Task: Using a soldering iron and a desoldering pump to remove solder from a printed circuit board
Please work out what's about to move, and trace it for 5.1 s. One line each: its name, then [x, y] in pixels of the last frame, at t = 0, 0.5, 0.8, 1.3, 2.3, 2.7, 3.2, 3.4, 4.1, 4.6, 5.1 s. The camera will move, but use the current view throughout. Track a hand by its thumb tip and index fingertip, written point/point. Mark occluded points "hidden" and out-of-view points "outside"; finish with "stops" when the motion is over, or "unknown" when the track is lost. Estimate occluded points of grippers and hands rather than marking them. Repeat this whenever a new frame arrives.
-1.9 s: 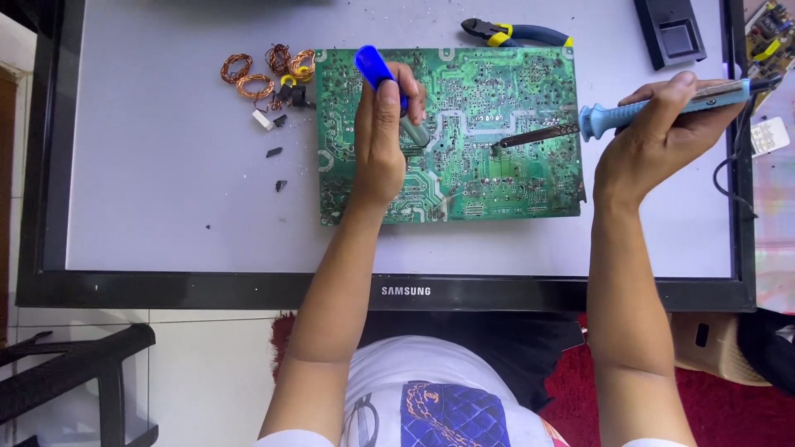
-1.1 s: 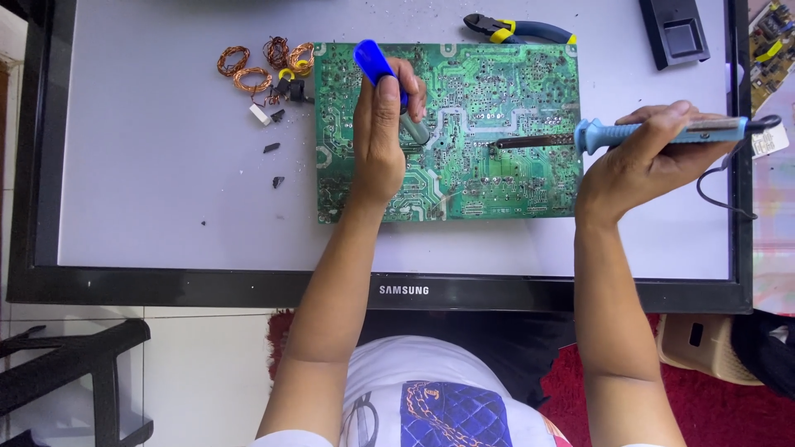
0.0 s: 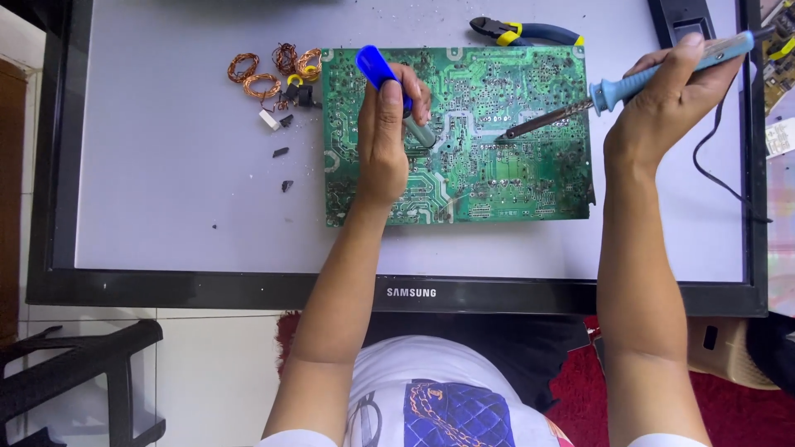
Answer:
light blue soldering iron: [626, 87] [605, 68] [579, 78] [571, 113] [603, 57] [596, 59] [587, 57] [574, 72] [601, 120] [637, 99] [655, 107]
blue and silver desoldering pump: [400, 99] [399, 100] [399, 100] [400, 100] [399, 98] [400, 97] [401, 97] [400, 98] [401, 87] [478, 103] [507, 99]
left hand: [395, 90]/[420, 99] [394, 90]/[420, 98] [394, 90]/[419, 98] [395, 90]/[420, 97] [395, 89]/[420, 95] [393, 89]/[419, 95] [396, 88]/[421, 95] [396, 89]/[421, 96] [426, 86]/[420, 66] [506, 106]/[494, 76] [527, 112]/[521, 89]
right hand: [695, 40]/[693, 43] [665, 1]/outside [613, 16]/[618, 23] [595, 71]/[599, 79] outside outside outside/[611, 6] [614, 5]/outside [632, 90]/[636, 87] [698, 61]/[694, 62] [729, 64]/[717, 64]

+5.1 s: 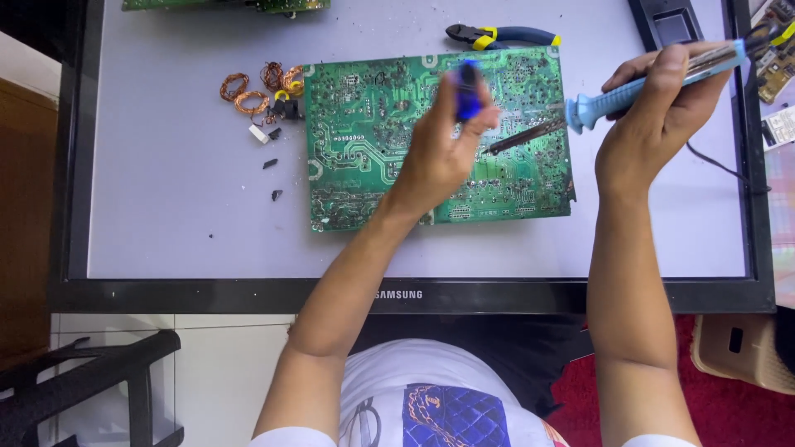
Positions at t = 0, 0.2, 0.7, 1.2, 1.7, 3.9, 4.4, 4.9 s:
light blue soldering iron: [612, 101] [606, 102] [586, 102] [597, 112] [549, 140] [487, 58] [476, 83] [550, 65]
blue and silver desoldering pump: [467, 102] [389, 97] [379, 126] [390, 124] [384, 116] [346, 131] [350, 133] [353, 132]
left hand: [488, 113]/[479, 91] [412, 90]/[403, 76] [342, 125]/[395, 131] [386, 113]/[414, 133] [382, 107]/[407, 114] [307, 125]/[362, 143] [321, 127]/[371, 147] [326, 126]/[375, 147]
right hand: [676, 54]/[669, 55] [667, 65]/[656, 68] [634, 62]/[631, 66] [639, 80]/[641, 98] [552, 118]/[561, 124] [494, 3]/[514, 23] [459, 63]/[472, 43] [570, 4]/[583, 9]

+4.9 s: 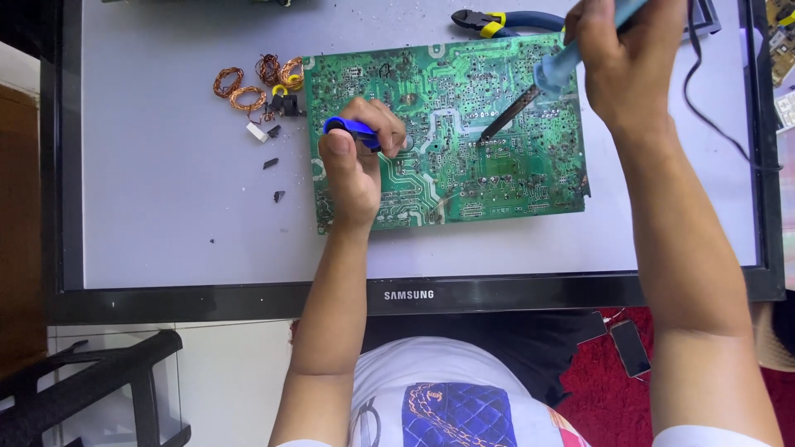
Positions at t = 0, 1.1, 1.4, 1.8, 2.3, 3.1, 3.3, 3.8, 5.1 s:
light blue soldering iron: [569, 56] [563, 40] [576, 33] [589, 52] [595, 117] [600, 133] [605, 128] [595, 133] [591, 111]
blue and silver desoldering pump: [368, 137] [365, 113] [364, 110] [365, 112] [367, 114] [367, 113] [369, 113] [365, 113] [437, 105]
left hand: [341, 132]/[389, 150] [363, 102]/[390, 102] [363, 103]/[390, 103] [364, 105]/[390, 106] [368, 105]/[394, 108] [364, 105]/[390, 107] [367, 105]/[393, 107] [363, 103]/[390, 106] [464, 115]/[439, 66]
right hand: outside outside outside outside [644, 72]/[704, 59] [655, 103]/[703, 94] [661, 93]/[686, 101] [637, 99]/[663, 107] [620, 72]/[652, 67]

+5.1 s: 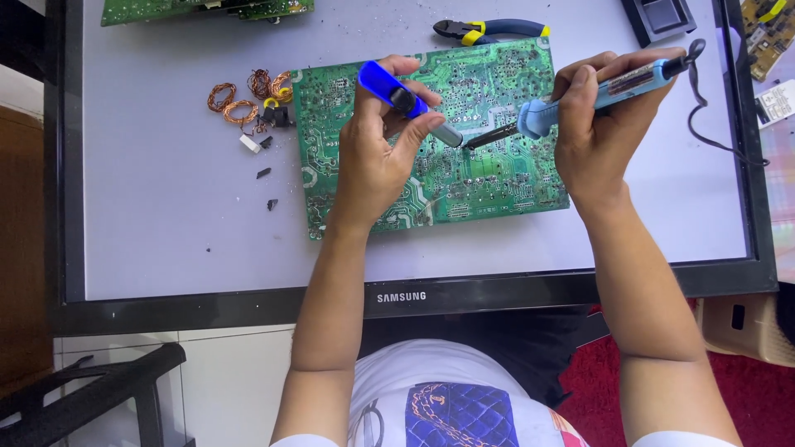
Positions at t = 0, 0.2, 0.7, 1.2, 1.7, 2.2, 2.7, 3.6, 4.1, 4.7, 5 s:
light blue soldering iron: [562, 108] [566, 106] [564, 132] [588, 96] [606, 107] [618, 102] [571, 78] [459, 56] [435, 77] [461, 83] [511, 73]
blue and silver desoldering pump: [414, 108] [420, 107] [417, 107] [427, 107] [431, 110] [461, 102] [343, 104] [335, 112] stops
left hand: [440, 117]/[413, 71] [445, 119]/[423, 75] [443, 119]/[419, 75] [452, 119]/[431, 76] [457, 124]/[438, 80] [484, 117]/[464, 81] [358, 93]/[339, 72] [355, 106]/[331, 84] [351, 105]/[331, 86] [351, 107]/[332, 89] [348, 101]/[328, 83]
right hand: [586, 70]/[614, 64] [594, 68]/[619, 67] [585, 107]/[611, 114] [633, 53]/[640, 63] [656, 59]/[668, 65] [675, 55]/[686, 63] [612, 23]/[623, 30] [447, 11]/[463, 25] [408, 39]/[426, 29] [438, 60]/[453, 40] unknown

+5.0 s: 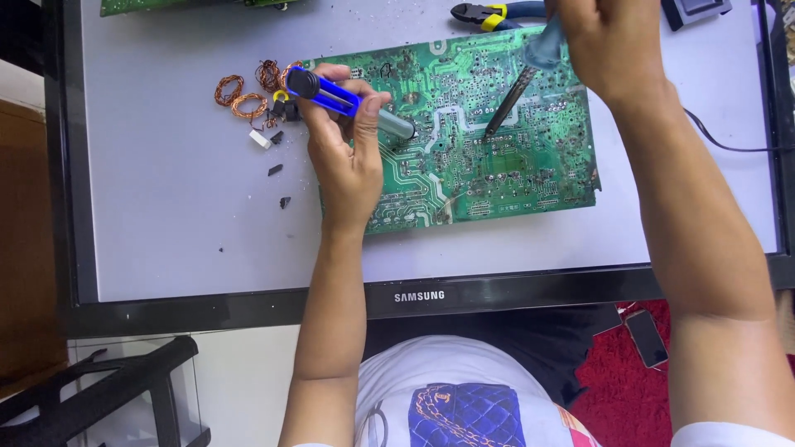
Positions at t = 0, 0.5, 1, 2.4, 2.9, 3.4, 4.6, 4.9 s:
light blue soldering iron: [542, 61] [608, 45] [644, 56] [616, 74] [601, 72] [585, 62] [623, 146] [612, 158]
blue and silver desoldering pump: [353, 107] [404, 102] [459, 103] [402, 121] [406, 110] [400, 106] [384, 110] [383, 108]
left hand: [370, 96]/[348, 77] [424, 98]/[403, 67] [482, 109]/[466, 73] [383, 109]/[420, 123] [401, 98]/[429, 82] [396, 93]/[417, 86] [377, 95]/[399, 89] [375, 95]/[398, 85]

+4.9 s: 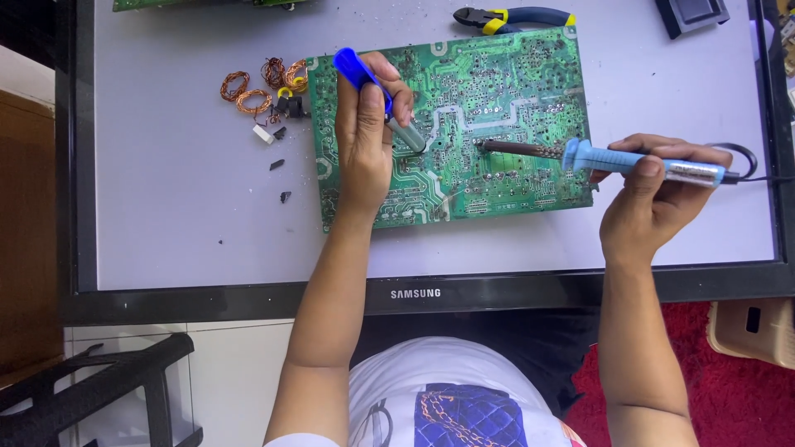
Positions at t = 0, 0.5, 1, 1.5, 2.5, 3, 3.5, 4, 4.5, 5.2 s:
light blue soldering iron: [606, 159] [604, 170] [590, 192] [586, 172] [585, 136] [580, 154] [615, 111] [607, 77] [595, 44] [537, 42]
right hand: [655, 160]/[667, 154] [641, 173]/[666, 171] [631, 184]/[648, 215] [627, 155]/[642, 199] [626, 108]/[646, 135] [625, 124]/[638, 154] [675, 70]/[674, 88] [639, 34]/[652, 38] outside/[624, 3] outside/[542, 13]

